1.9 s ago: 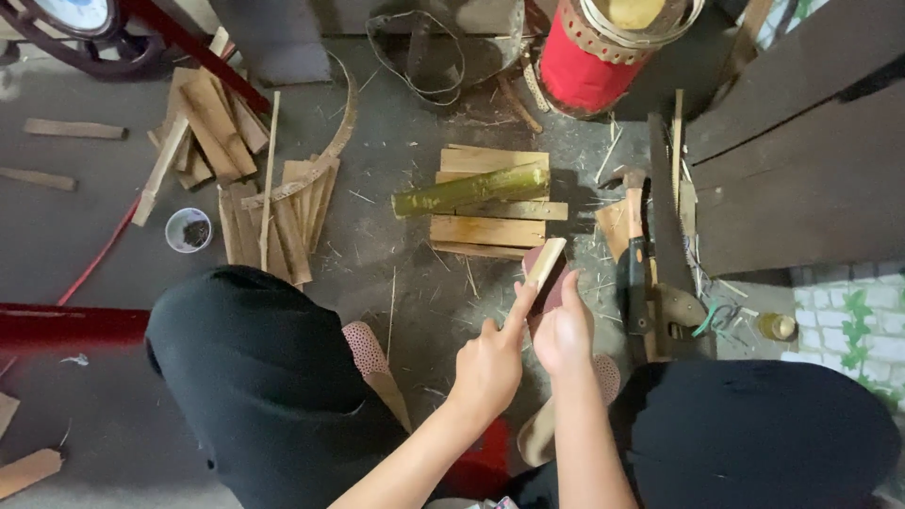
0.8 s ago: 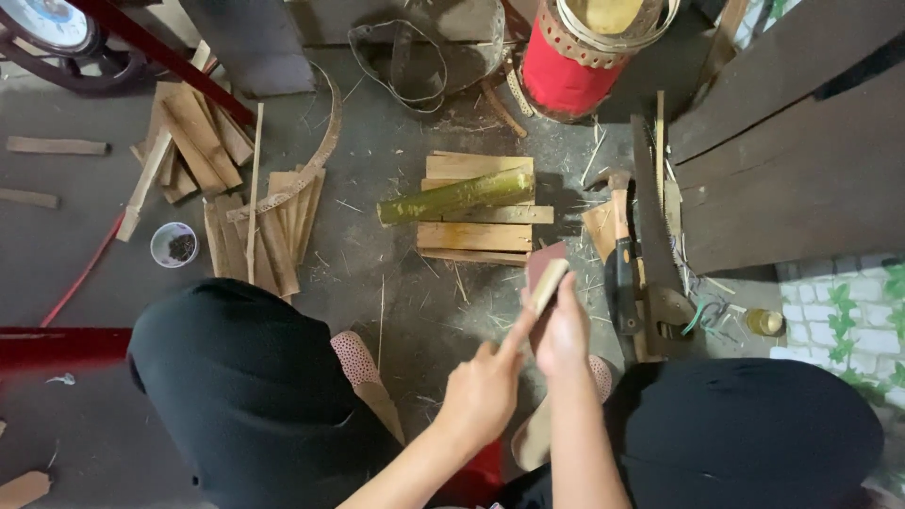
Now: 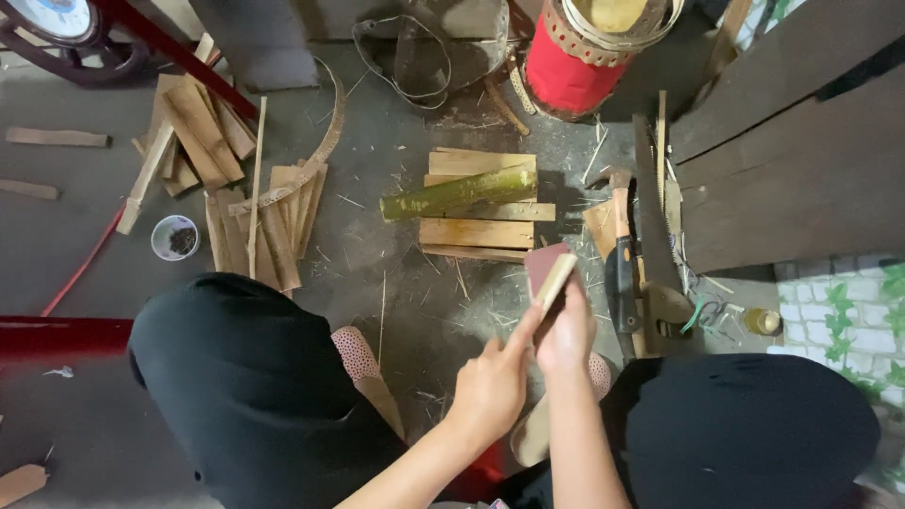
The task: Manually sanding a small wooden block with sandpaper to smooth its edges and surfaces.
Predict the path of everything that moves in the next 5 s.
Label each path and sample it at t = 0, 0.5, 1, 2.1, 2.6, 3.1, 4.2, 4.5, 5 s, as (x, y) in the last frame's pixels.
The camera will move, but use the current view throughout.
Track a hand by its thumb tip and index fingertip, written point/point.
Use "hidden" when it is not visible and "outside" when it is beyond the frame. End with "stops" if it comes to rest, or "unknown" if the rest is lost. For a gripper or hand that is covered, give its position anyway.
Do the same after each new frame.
maroon sandpaper piece: (547, 276) (540, 278) (545, 274) (534, 275) (540, 283) (550, 265) (593, 264) stops
left hand: (526, 356)/(533, 306) (524, 351)/(524, 299) (522, 352)/(529, 300) (525, 344)/(518, 298) (525, 343)/(521, 298) (520, 336)/(518, 300) (519, 310)/(538, 286) (516, 313)/(531, 295) (515, 321)/(535, 321)
right hand: (574, 281)/(565, 263) (565, 275)/(560, 249) (584, 272)/(567, 252) (571, 278)/(549, 275) (577, 278)/(558, 269) (581, 264)/(559, 261) (620, 271)/(601, 254) (617, 271)/(597, 254) (613, 267)/(594, 245)

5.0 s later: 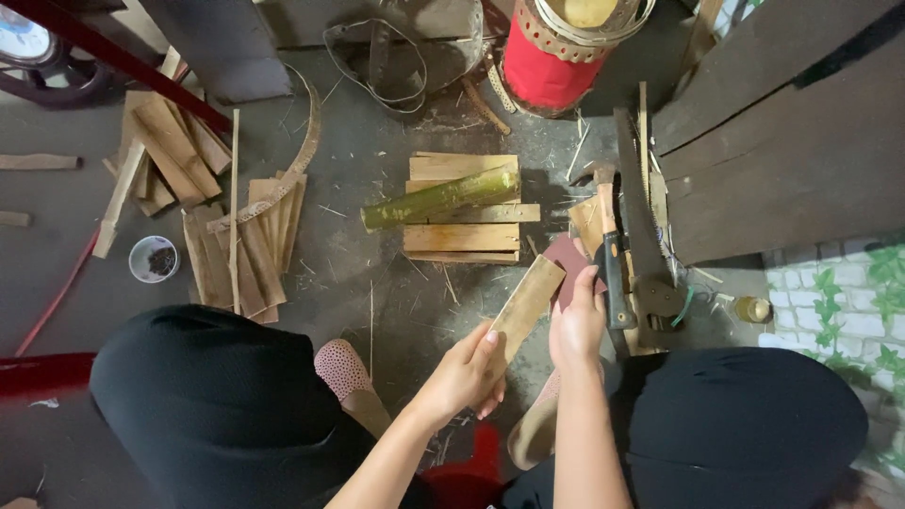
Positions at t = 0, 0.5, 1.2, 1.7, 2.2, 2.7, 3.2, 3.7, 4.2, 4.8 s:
small flat wooden slat: (518, 315) (512, 316) (508, 315) (502, 303) (503, 303) (506, 313) (515, 297) (504, 325) (506, 304) (493, 304)
maroon sandpaper piece: (571, 270) (562, 258) (566, 261) (570, 265) (562, 256) (553, 258) (560, 262) (570, 260) (552, 268) (536, 273)
left hand: (495, 330)/(517, 328) (490, 330)/(512, 329) (489, 338)/(504, 340) (478, 322)/(502, 310) (484, 334)/(499, 309) (484, 330)/(504, 314) (498, 344)/(478, 296) (498, 353)/(500, 335) (501, 342)/(499, 298) (500, 339)/(496, 299)
right hand: (592, 270)/(574, 248) (580, 275)/(560, 268) (576, 265)/(574, 259) (602, 255)/(595, 256) (577, 256)/(569, 238) (561, 269)/(556, 234) (600, 270)/(576, 253) (594, 271)/(569, 257) (577, 272)/(557, 261) (563, 276)/(552, 270)

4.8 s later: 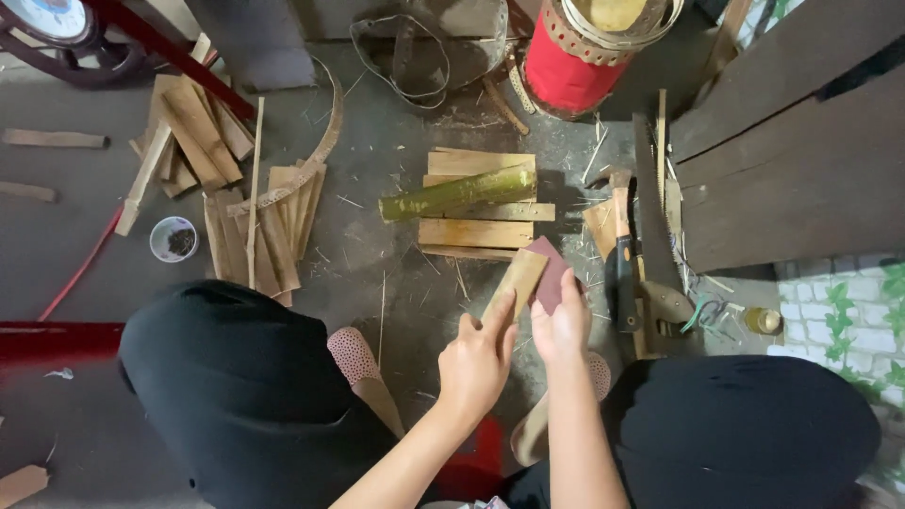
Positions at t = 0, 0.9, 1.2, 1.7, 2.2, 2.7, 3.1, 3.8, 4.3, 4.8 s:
small flat wooden slat: (506, 300) (513, 305) (510, 291) (526, 302) (518, 299) (525, 298) (506, 288) (511, 308) (506, 293) (514, 312)
maroon sandpaper piece: (549, 271) (567, 255) (583, 265) (569, 261) (563, 261) (571, 264) (566, 268) (583, 261) (577, 259) (576, 256)
left hand: (512, 334)/(509, 295) (505, 330)/(509, 297) (488, 303)/(501, 284) (510, 323)/(521, 298) (498, 311)/(515, 296) (508, 314)/(523, 297) (501, 317)/(507, 287) (491, 305)/(517, 293) (502, 312)/(515, 293) (493, 309)/(521, 296)
right hand: (576, 275)/(564, 269) (576, 266)/(572, 259) (616, 261)/(612, 262) (583, 257)/(580, 254) (562, 266)/(563, 243) (582, 258)/(581, 257) (593, 262)/(592, 261) (610, 253)/(611, 262) (593, 260)/(584, 263) (588, 256)/(590, 259)

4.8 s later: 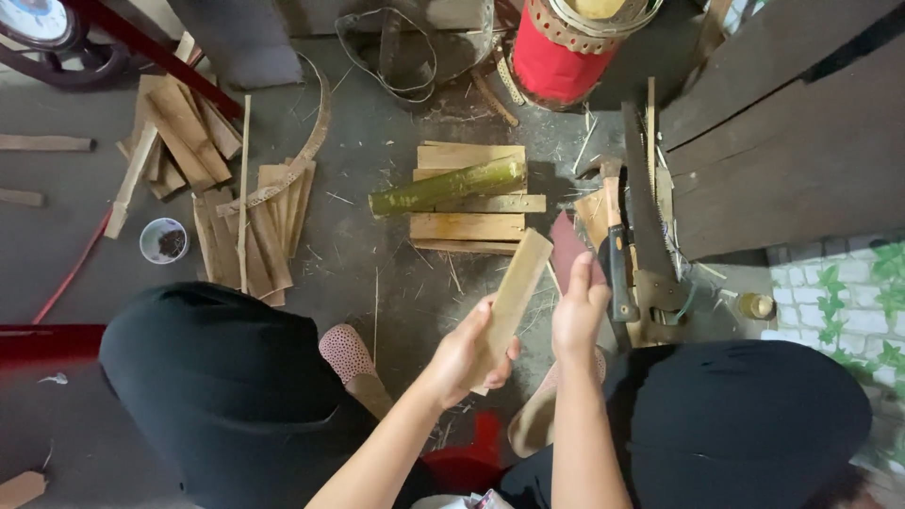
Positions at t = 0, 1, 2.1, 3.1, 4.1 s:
small flat wooden slat: (508, 308) (515, 303) (506, 298) (481, 298) (350, 320)
maroon sandpaper piece: (570, 252) (538, 263) (545, 259) (567, 261) (547, 351)
left hand: (487, 305)/(516, 292) (507, 333)/(511, 301) (502, 330)/(509, 304) (462, 292)/(489, 280) (386, 365)/(385, 243)
right hand: (582, 252)/(584, 254) (570, 261)/(564, 264) (574, 256)/(563, 257) (577, 257)/(572, 255) (563, 340)/(534, 312)

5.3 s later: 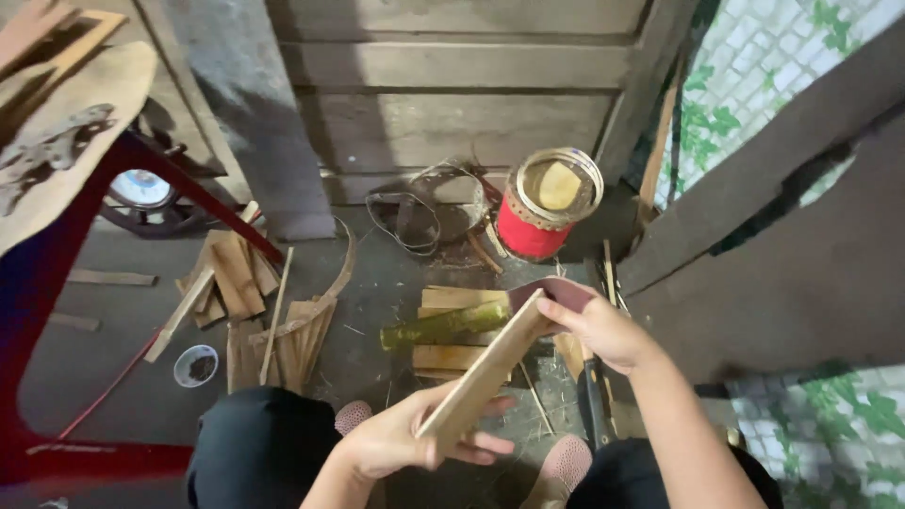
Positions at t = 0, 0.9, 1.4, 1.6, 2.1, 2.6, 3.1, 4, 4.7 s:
small flat wooden slat: (485, 375) (491, 351) (472, 345) (487, 361) (469, 349) (470, 350) (477, 356) (462, 371) (484, 370)
maroon sandpaper piece: (557, 298) (530, 314) (516, 328) (512, 324) (515, 330) (512, 330) (512, 330) (531, 320) (509, 326)
left hand: (437, 464)/(497, 383) (487, 390)/(489, 345) (475, 388)/(478, 350) (477, 394)/(479, 361) (469, 392)/(475, 353) (466, 389)/(474, 352) (466, 390)/(473, 351) (453, 369)/(475, 352) (476, 398)/(472, 365)
right hand: (544, 301)/(528, 290) (555, 311)/(536, 305) (540, 322)/(519, 310) (542, 325)/(519, 321) (537, 328)/(516, 323) (536, 325)/(516, 320) (538, 327)/(518, 324) (557, 315)/(536, 309) (532, 324)/(511, 323)

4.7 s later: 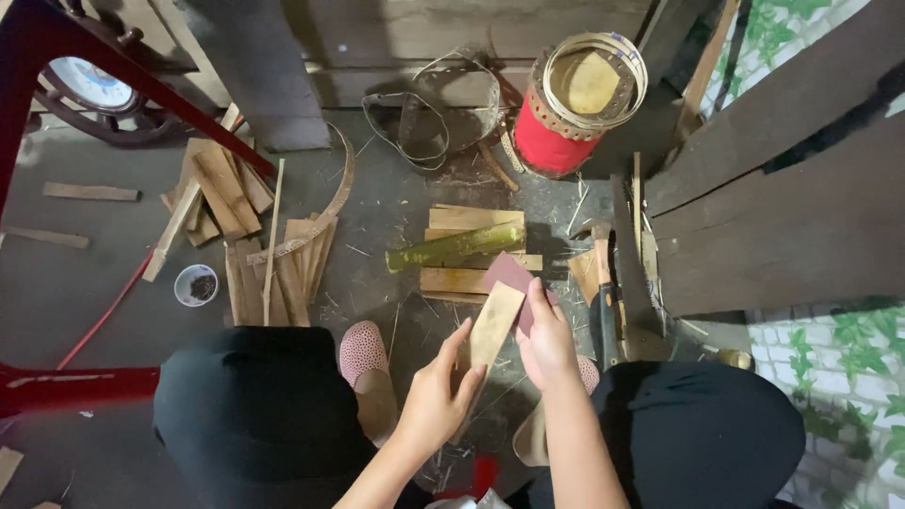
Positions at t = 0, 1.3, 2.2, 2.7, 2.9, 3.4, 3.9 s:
small flat wooden slat: (485, 339) (451, 332) (476, 339) (475, 331) (477, 332) (356, 350) (356, 418)
maroon sandpaper piece: (515, 287) (478, 290) (494, 296) (488, 306) (494, 293) (580, 346) (571, 420)
left hand: (476, 371)/(471, 333) (445, 345)/(460, 325) (465, 355)/(477, 332) (470, 351)/(474, 328) (475, 354)/(475, 326) (343, 371)/(376, 353) (312, 435)/(340, 415)
right hand: (541, 286)/(516, 282) (484, 298)/(476, 276) (500, 306)/(489, 301) (498, 312)/(485, 310) (498, 307)/(489, 291) (606, 365)/(583, 336) (599, 455)/(569, 422)

